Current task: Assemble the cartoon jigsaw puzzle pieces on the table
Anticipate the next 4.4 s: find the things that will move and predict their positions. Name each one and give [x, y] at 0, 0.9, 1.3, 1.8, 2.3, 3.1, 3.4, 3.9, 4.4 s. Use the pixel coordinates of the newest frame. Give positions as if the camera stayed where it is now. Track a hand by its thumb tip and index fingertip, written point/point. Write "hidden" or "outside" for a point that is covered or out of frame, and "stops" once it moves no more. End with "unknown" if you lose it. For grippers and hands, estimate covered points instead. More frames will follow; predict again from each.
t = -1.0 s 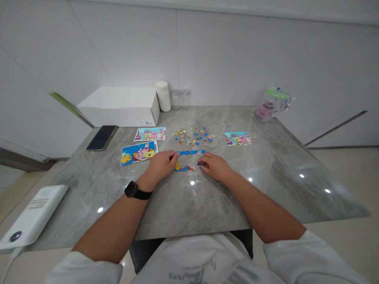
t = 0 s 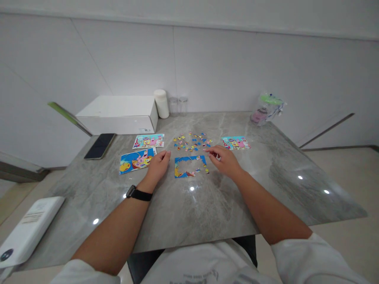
left hand: [170, 152]/[167, 162] [168, 151]/[170, 157] [167, 153]/[171, 153] [169, 153]/[172, 152] [170, 153]/[172, 153] [166, 146]/[167, 145] [170, 136]/[171, 133] [172, 144]/[173, 136] [174, 146]/[175, 137]
right hand: [209, 155]/[204, 153] [207, 126]/[205, 127] [206, 127]/[204, 128] [205, 129]/[203, 130] [211, 129]/[208, 129] [213, 141]/[209, 140] [212, 143]/[210, 142] [213, 140]/[210, 140] [212, 139]/[210, 139]

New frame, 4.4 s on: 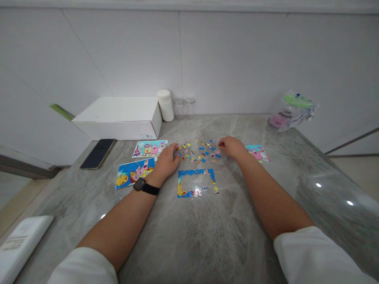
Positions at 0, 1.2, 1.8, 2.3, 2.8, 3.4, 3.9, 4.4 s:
yellow patterned puzzle piece: hidden hidden hidden [178, 148] [186, 147] [212, 190] stops
left hand: [178, 155]/[179, 145] [178, 155]/[179, 144] [178, 154]/[178, 142] [179, 152]/[178, 142] [184, 153]/[187, 148] [213, 197]/[215, 189] [208, 194]/[209, 189] [209, 193]/[212, 188]
right hand: [223, 147]/[219, 147] [197, 145]/[196, 145] [186, 148]/[185, 146] [185, 148]/[184, 145] [203, 158]/[202, 156] [215, 189]/[213, 179] [225, 178]/[223, 177] [219, 193]/[216, 190]

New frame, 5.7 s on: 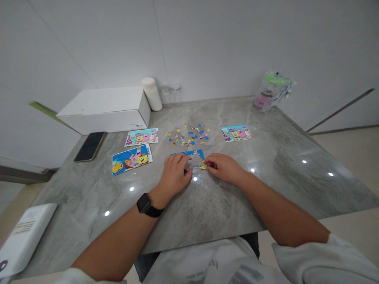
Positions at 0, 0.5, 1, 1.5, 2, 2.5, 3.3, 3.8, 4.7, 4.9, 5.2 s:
blue and pink puzzle piece: [195, 168] [195, 168] [195, 170] [195, 170] [195, 170] [194, 170] [194, 163] [197, 162] [207, 159] stops
left hand: [190, 168]/[192, 161] [195, 175]/[197, 165] [197, 176]/[198, 168] [196, 173]/[197, 167] [197, 172]/[197, 169] [196, 172]/[196, 168] [193, 165]/[195, 161] [194, 161]/[194, 159] [200, 173]/[204, 171] stops
right hand: [208, 168]/[204, 166] [206, 169]/[203, 167] [206, 169]/[203, 167] [207, 169]/[203, 167] [206, 169]/[203, 167] [206, 169]/[203, 168] [205, 170]/[203, 168] [202, 167]/[201, 166] [207, 157]/[209, 160] stops

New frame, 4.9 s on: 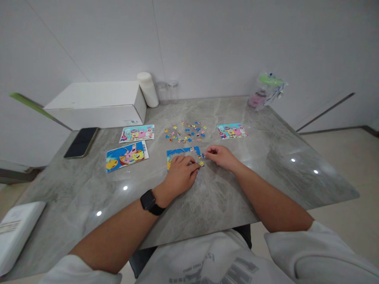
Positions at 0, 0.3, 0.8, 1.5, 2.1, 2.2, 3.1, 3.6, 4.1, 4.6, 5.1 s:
blue and pink puzzle piece: [203, 155] [204, 155] [203, 155] [204, 156] [203, 155] [203, 155] [211, 155] stops
left hand: [197, 170]/[202, 167] [198, 172]/[203, 167] [200, 174]/[204, 168] [179, 160]/[185, 151] [194, 175]/[199, 168] [196, 176]/[200, 168] [184, 160]/[188, 156] [161, 143]/[162, 139] [152, 140]/[152, 137] [150, 140]/[151, 137] [150, 134]/[153, 139]
right hand: [204, 154]/[206, 157] [203, 154]/[206, 157] [203, 154]/[205, 157] [204, 154]/[206, 157] [203, 154]/[205, 156] [203, 154]/[205, 156] [217, 152]/[217, 155] [214, 158]/[211, 157] [213, 159]/[211, 158] [216, 153]/[213, 153] [217, 145]/[217, 151]

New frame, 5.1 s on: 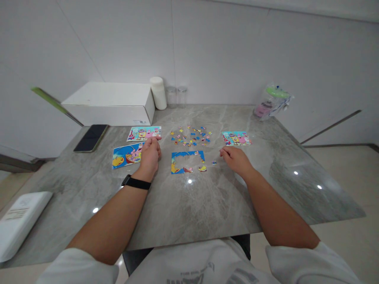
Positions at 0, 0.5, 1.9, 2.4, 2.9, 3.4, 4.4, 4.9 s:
left hand: [158, 135]/[160, 140] [153, 133]/[156, 148] [162, 137]/[161, 151] [163, 138]/[161, 151] [159, 136]/[161, 149] [162, 142]/[161, 139] [164, 143]/[164, 140] [171, 147]/[171, 138]
right hand: [221, 151]/[221, 157] [221, 151]/[217, 154] [214, 121]/[214, 123] [215, 118]/[215, 124] [212, 130]/[212, 131] [209, 134]/[207, 134] [198, 143]/[195, 144] [195, 142]/[192, 143]

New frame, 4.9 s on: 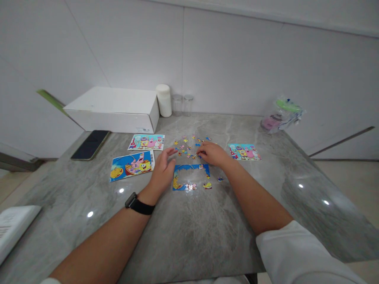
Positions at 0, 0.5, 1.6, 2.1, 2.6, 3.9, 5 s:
left hand: [174, 160]/[175, 150] [180, 166]/[178, 149] stops
right hand: [200, 154]/[196, 154] [197, 157]/[192, 156] [196, 159]/[190, 160] [207, 146]/[204, 141] [223, 140]/[218, 137] [219, 150]/[214, 150] [216, 150]/[212, 148]

